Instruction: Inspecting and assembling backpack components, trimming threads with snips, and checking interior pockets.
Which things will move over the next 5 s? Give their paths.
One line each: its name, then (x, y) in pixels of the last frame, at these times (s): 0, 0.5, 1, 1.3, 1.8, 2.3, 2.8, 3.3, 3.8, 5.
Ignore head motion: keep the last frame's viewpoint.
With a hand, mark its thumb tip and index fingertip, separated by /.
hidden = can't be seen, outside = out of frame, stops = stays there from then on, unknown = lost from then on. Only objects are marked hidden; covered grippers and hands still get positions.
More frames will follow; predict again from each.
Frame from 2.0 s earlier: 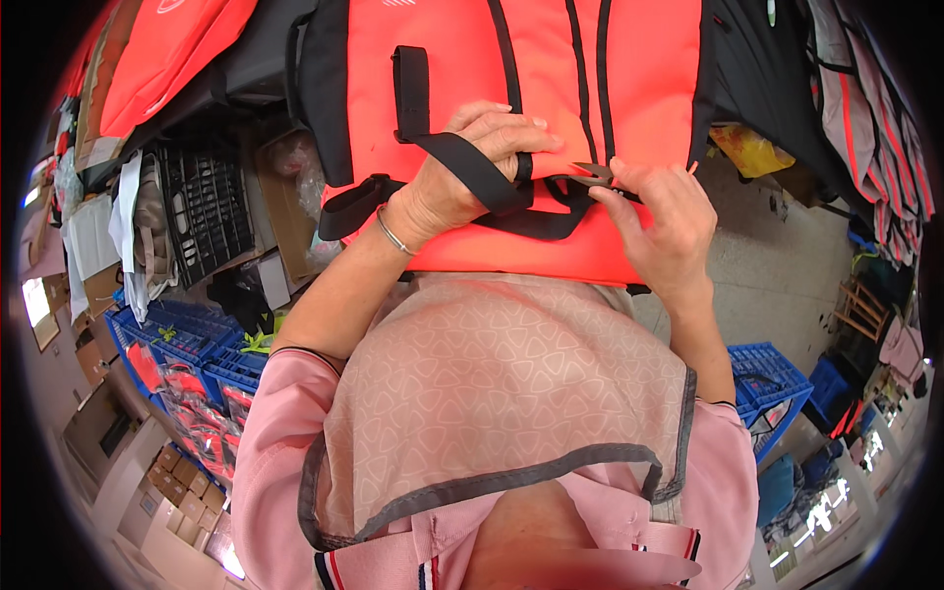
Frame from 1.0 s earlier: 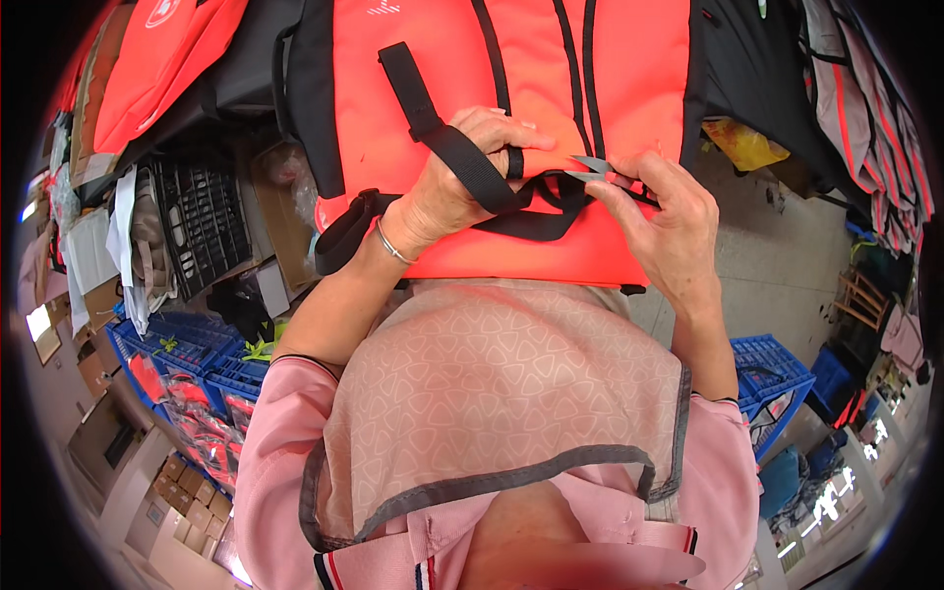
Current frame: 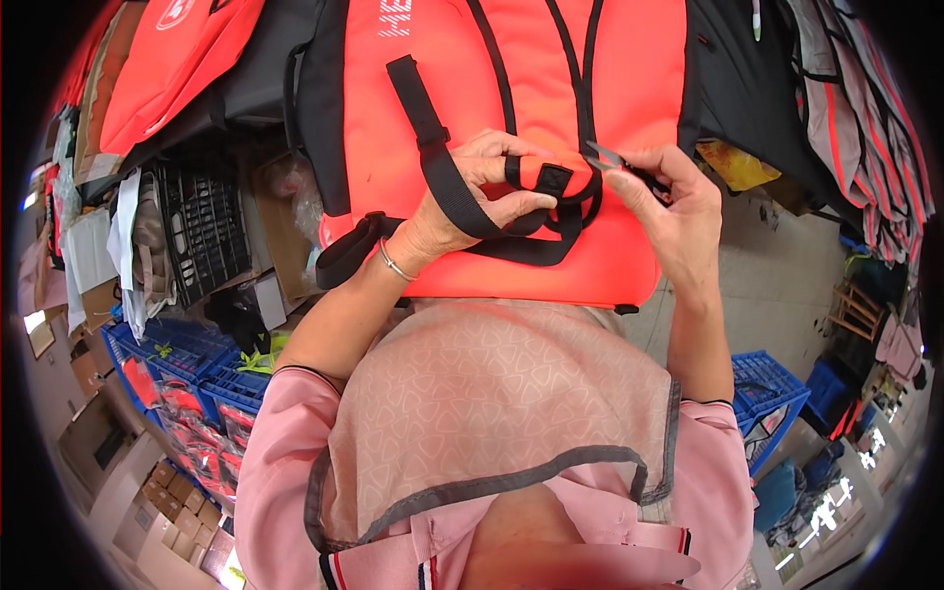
orange HERO backpack with black straps: (509, 121) (509, 121) (509, 122) (512, 118) (510, 119) (510, 116) (510, 118) (510, 112) (510, 95) (513, 98)
black thread snips with orange cord: (622, 164) (602, 173) (638, 151) (586, 216) (617, 122) (601, 221) (582, 217) (568, 210) (577, 154) (638, 169)
left hand: (543, 206)/(551, 175) (549, 202)/(557, 171) (555, 179)/(558, 160) (539, 139)/(540, 166) (555, 154)/(525, 176) (572, 163)/(535, 185) (571, 169)/(534, 187) (569, 149)/(525, 174) (568, 118)/(543, 152) (569, 130)/(525, 158)
right hand: (609, 175)/(619, 163) (597, 184)/(618, 167) (617, 161)/(638, 144) (582, 212)/(575, 166) (578, 115)/(604, 140) (599, 199)/(600, 170) (588, 207)/(583, 190) (584, 175)/(580, 159) (585, 143)/(577, 131) (618, 146)/(613, 139)

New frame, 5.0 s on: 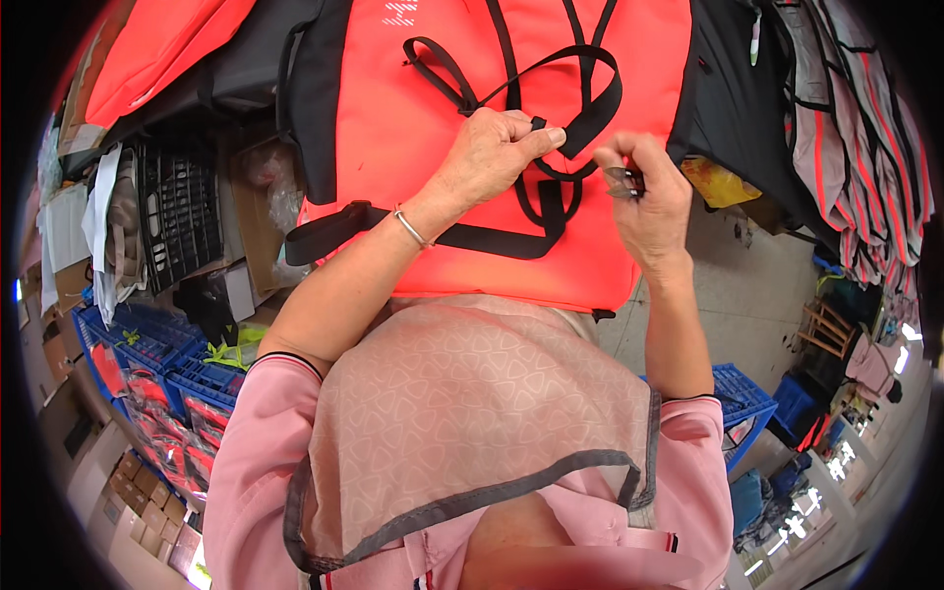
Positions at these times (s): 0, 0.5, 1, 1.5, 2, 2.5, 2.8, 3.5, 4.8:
black thread snips with orange cord: (627, 181) (571, 208) (559, 182) (594, 182) (582, 201) (617, 149) (604, 156) (583, 154) (592, 283)
left hand: (560, 138)/(512, 162) (560, 139)/(525, 160) (561, 116)/(550, 144) (560, 124)/(527, 156) (563, 124)/(527, 155) (562, 133)/(516, 162) (565, 136)/(528, 163) (568, 141)/(537, 164) (564, 142)/(519, 164)
right hand: (608, 157)/(605, 150) (584, 180)/(568, 165) (576, 152)/(571, 133) (598, 164)/(583, 141) (581, 157)/(578, 141) (610, 159)/(633, 122) (609, 176)/(620, 140) (609, 169)/(617, 169) (573, 288)/(571, 276)

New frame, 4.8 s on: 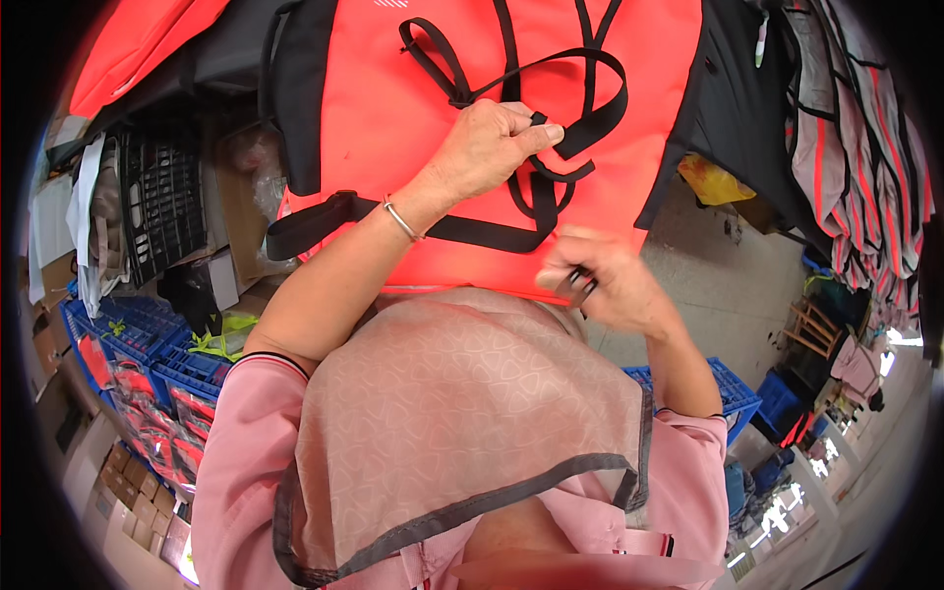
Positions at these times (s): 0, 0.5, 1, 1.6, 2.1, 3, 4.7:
orange HERO backpack with black straps: (503, 91) (504, 91) (504, 91) (505, 92) (506, 92) (504, 109) (475, 85)
black thread snips with orange cord: (581, 282) (608, 163) (582, 151) (585, 156) (588, 151) (631, 200) (561, 11)
left hand: (559, 135)/(510, 156) (562, 132)/(510, 155) (564, 136)/(517, 157) (564, 138)/(519, 159) (561, 130)/(529, 153) (552, 198)/(552, 189) (348, 54)/(302, 5)
right hand: (561, 286)/(561, 275) (604, 180)/(619, 144) (606, 167)/(612, 162) (612, 168)/(613, 151) (614, 169)/(618, 159) (620, 208)/(640, 197) outside/(534, 4)

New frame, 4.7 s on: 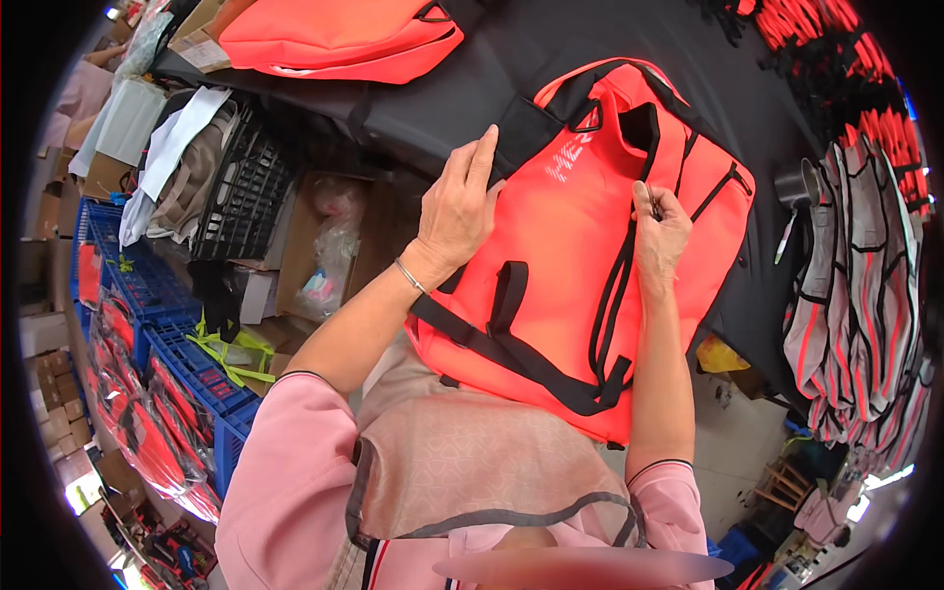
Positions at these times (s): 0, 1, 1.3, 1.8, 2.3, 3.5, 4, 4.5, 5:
orange HERO backpack with black straps: (583, 251) (578, 238) (575, 229) (563, 219) (551, 201) (537, 204) (597, 250) (537, 222) (537, 224)
black thread snips with orange cord: (653, 208) (714, 198) (771, 237) (755, 214) stops
white and green toothbrush: (785, 236) (785, 236) (785, 236) (783, 232) (819, 198) (816, 203) (754, 218) (715, 259) (664, 255)
left hand: (500, 184)/(490, 127) (441, 269)/(418, 219) (415, 249)/(410, 202) (380, 225)/(371, 217) (369, 175)/(362, 180) (358, 243)/(339, 198) (672, 232)/(698, 187) (584, 247)/(616, 239) (597, 248)/(622, 242)
right hand: (633, 184)/(636, 195) (693, 180)/(689, 191) (760, 219)/(762, 222) (777, 243)/(780, 247) (827, 213)/(825, 217) (819, 224)/(821, 221) (760, 255)/(753, 246) (729, 295)/(731, 280) (683, 304)/(683, 284)

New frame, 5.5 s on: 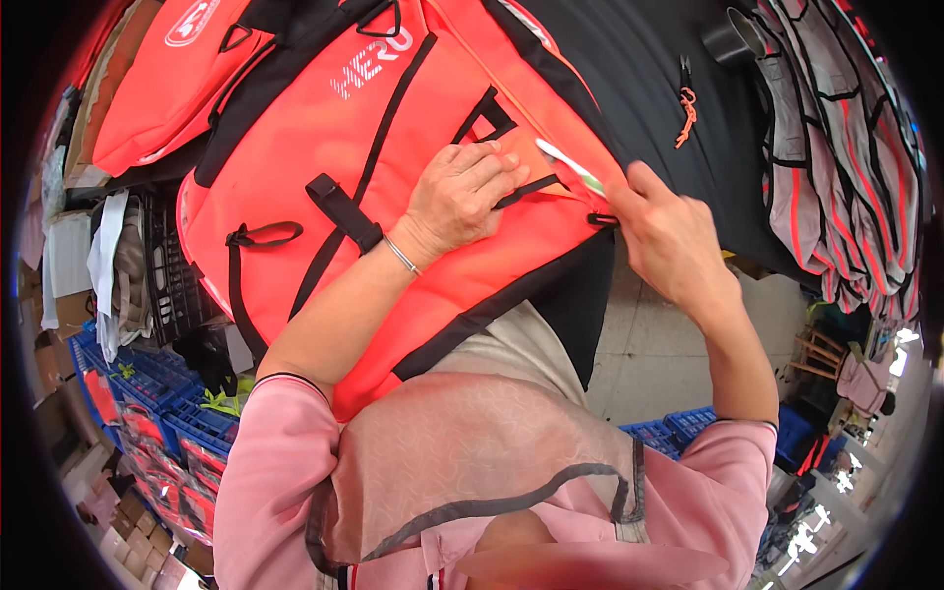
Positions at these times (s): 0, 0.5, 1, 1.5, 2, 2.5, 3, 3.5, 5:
orange HERO backpack with black straps: (406, 184) (417, 183) (404, 201) (390, 193) (392, 187) (387, 197) (368, 212) (418, 185) (67, 389)
white and green toothbrush: (584, 176) (593, 179) (538, 109) (524, 99) (490, 63) (546, 117) (558, 112) (737, 152) (750, 130)
left hand: (497, 186)/(520, 169) (500, 182)/(525, 167) (521, 157)/(521, 119) (402, 135)/(433, 110) (407, 137)/(438, 112) (404, 138)/(432, 115) (420, 135)/(443, 108) (387, 138)/(422, 111) unknown
right hand: (625, 202)/(624, 196) (642, 229)/(639, 221) (579, 140)/(574, 130) (565, 133)/(555, 118) (534, 94)/(521, 81) (586, 135)/(575, 124) (606, 140)/(599, 134) (754, 186)/(755, 172) unknown

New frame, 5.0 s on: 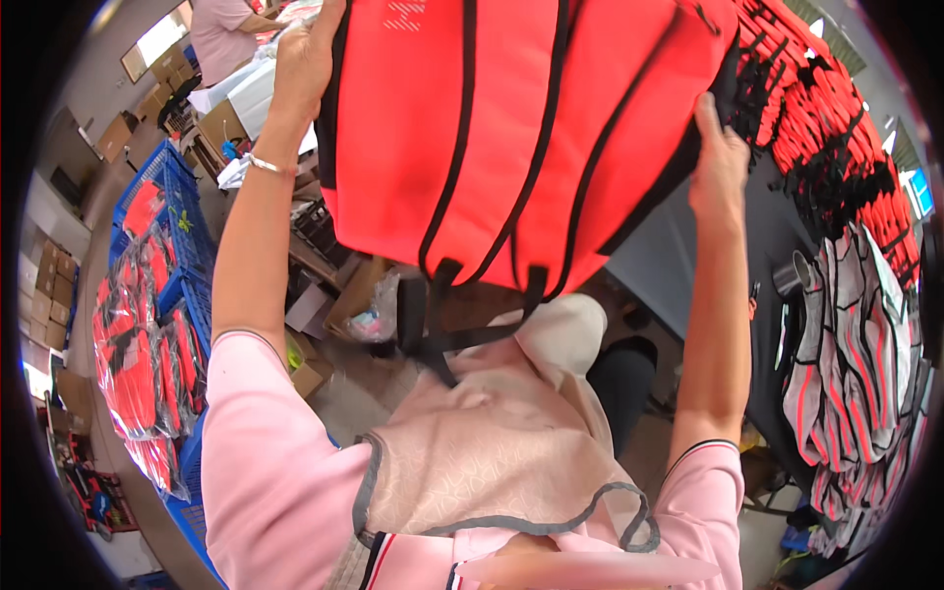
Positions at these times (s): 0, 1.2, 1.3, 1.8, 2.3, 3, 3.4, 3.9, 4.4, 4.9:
orange HERO backpack with black straps: (509, 118) (600, 294) (600, 290) (609, 293) (600, 81) (494, 89) (497, 86) (507, 90) (507, 78) (507, 78)
grey fabric panel with black trim: (878, 317) (878, 317) (878, 317) (878, 317) (878, 317) (878, 317) (878, 317) (878, 317) (890, 314) (896, 295)
left hand: outside/(330, 46) (477, 175)/(474, 169) (461, 235)/(449, 226) (513, 280)/(495, 243) outside (396, 85)/(370, 79) (402, 88)/(375, 83) (408, 101)/(399, 94) (355, 83)/(352, 82) (443, 113)/(449, 101)
right hand: (717, 101)/(695, 103) (706, 333)/(714, 332) (696, 343)/(710, 340) (697, 360)/(724, 340) (743, 115)/(748, 98) (562, 103)/(584, 100) (563, 110)/(594, 107) (582, 122)/(592, 124) (844, 263)/(853, 256) (922, 335)/(924, 344)

